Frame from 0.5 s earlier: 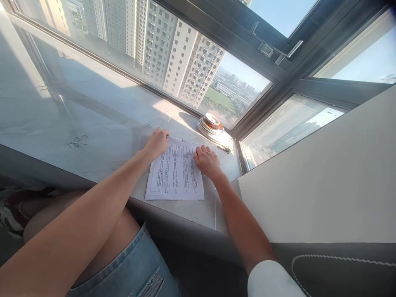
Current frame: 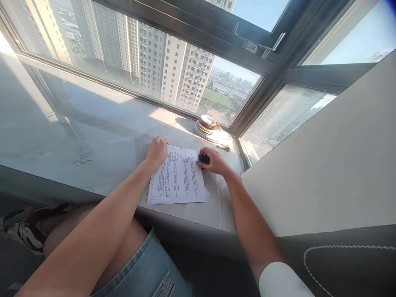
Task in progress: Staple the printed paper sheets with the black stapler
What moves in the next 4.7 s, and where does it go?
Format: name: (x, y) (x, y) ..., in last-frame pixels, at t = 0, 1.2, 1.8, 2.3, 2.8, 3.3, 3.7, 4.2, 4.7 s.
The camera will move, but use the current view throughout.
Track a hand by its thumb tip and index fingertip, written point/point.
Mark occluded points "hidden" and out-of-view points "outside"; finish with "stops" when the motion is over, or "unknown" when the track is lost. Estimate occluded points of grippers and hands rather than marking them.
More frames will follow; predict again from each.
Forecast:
black stapler: (204, 158) (183, 167) (181, 168) (185, 156) (191, 152) (187, 162) stops
left hand: (165, 147)/(168, 146) (165, 145)/(171, 148) (163, 142)/(166, 145) (159, 139)/(168, 140) (162, 145)/(164, 139) (193, 151)/(188, 146) (192, 148)/(187, 148) (152, 137)/(152, 134) (150, 141)/(153, 140)
right hand: (197, 162)/(200, 156) (192, 153)/(191, 163) (195, 151)/(190, 162) (190, 160)/(180, 151) (192, 158)/(187, 145) (185, 155)/(189, 145) (191, 154)/(188, 150) (211, 153)/(211, 150) (190, 153)/(188, 149)

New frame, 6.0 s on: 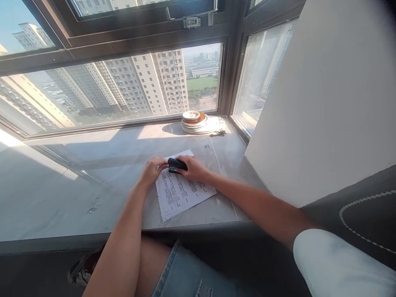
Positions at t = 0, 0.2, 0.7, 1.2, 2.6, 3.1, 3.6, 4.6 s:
black stapler: (178, 165) (178, 165) (178, 166) (180, 158) (176, 181) (176, 181) (176, 181) (216, 179)
left hand: (169, 166)/(172, 165) (169, 166)/(172, 165) (167, 166)/(169, 163) (175, 167)/(172, 154) (154, 160)/(161, 161) (150, 158)/(159, 162) (152, 160)/(161, 160) (152, 174)/(157, 168)
right hand: (177, 170)/(174, 164) (178, 170)/(174, 164) (178, 170)/(174, 163) (177, 162)/(175, 154) (176, 158)/(176, 156) (129, 169)/(128, 166) (170, 159)/(168, 157) (218, 173)/(215, 163)

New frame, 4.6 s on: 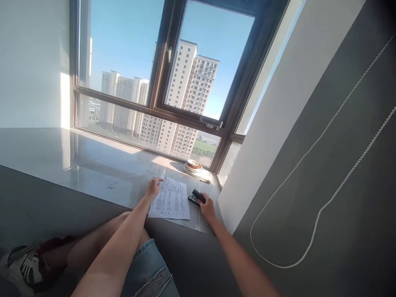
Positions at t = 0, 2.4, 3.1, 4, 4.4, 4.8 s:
black stapler: (197, 197) (200, 194) (175, 197) (175, 190) (167, 189) (175, 195)
right hand: (199, 200)/(199, 194) (199, 196)/(202, 194) (184, 196)/(181, 195) (176, 194)/(177, 189) (174, 194)/(165, 190) (176, 199)/(177, 192)

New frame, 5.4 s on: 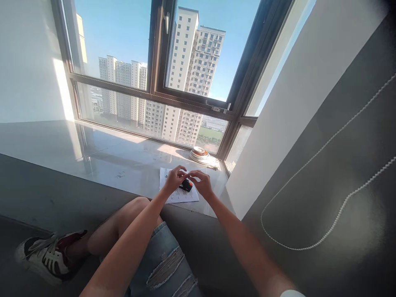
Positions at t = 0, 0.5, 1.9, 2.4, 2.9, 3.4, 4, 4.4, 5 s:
black stapler: (186, 185) (186, 185) (186, 185) (186, 185) (186, 185) (186, 185) (182, 181) (186, 177) (190, 175)
small strip of staples: (184, 172) (179, 160) (157, 161) (158, 162) (160, 162) (176, 160) hidden hidden hidden
small strip of staples: hidden (205, 173) (202, 171) (204, 170) (198, 168) (200, 168) (202, 168) stops
left hand: (190, 175)/(187, 172) (178, 153)/(178, 159) (158, 165)/(161, 164) (158, 165)/(159, 163) (159, 163)/(161, 163) (175, 161)/(177, 160) (177, 167)/(177, 166) (178, 167)/(179, 170) (179, 175)/(180, 176)
right hand: (189, 177)/(187, 176) (205, 172)/(205, 174) (203, 173)/(202, 171) (204, 171)/(202, 170) (200, 169)/(197, 169) (210, 168)/(207, 167) (184, 182)/(182, 173) (188, 179)/(185, 171) (192, 177)/(190, 171)

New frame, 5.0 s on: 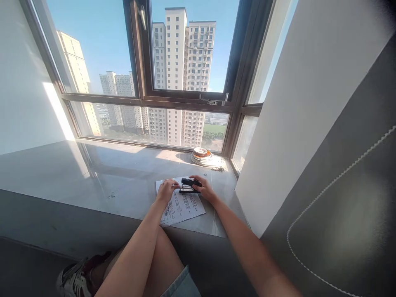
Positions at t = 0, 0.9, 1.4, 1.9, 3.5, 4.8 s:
black stapler: (191, 185) (190, 186) (190, 186) (190, 186) (189, 184) (178, 185)
left hand: (178, 186)/(180, 187) (179, 185)/(180, 188) (179, 184)/(180, 189) (180, 185)/(181, 189) (174, 188)/(174, 182) (165, 183)/(167, 179)
right hand: (193, 187)/(189, 180) (193, 187)/(189, 181) (193, 187)/(189, 181) (193, 188)/(188, 182) (192, 188)/(188, 181) (179, 190)/(177, 182)

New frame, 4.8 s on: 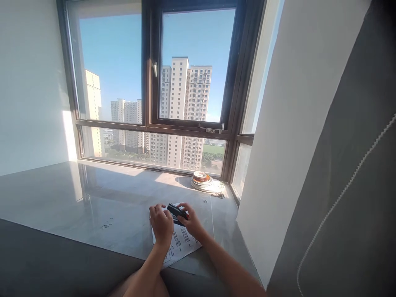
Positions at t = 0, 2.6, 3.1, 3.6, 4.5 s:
printed paper sheets: (176, 237) (179, 225) stops
right hand: (178, 218)/(177, 209) (167, 202)/(168, 195) (186, 204)/(185, 200) (186, 202)/(186, 202) (182, 220)/(183, 215)

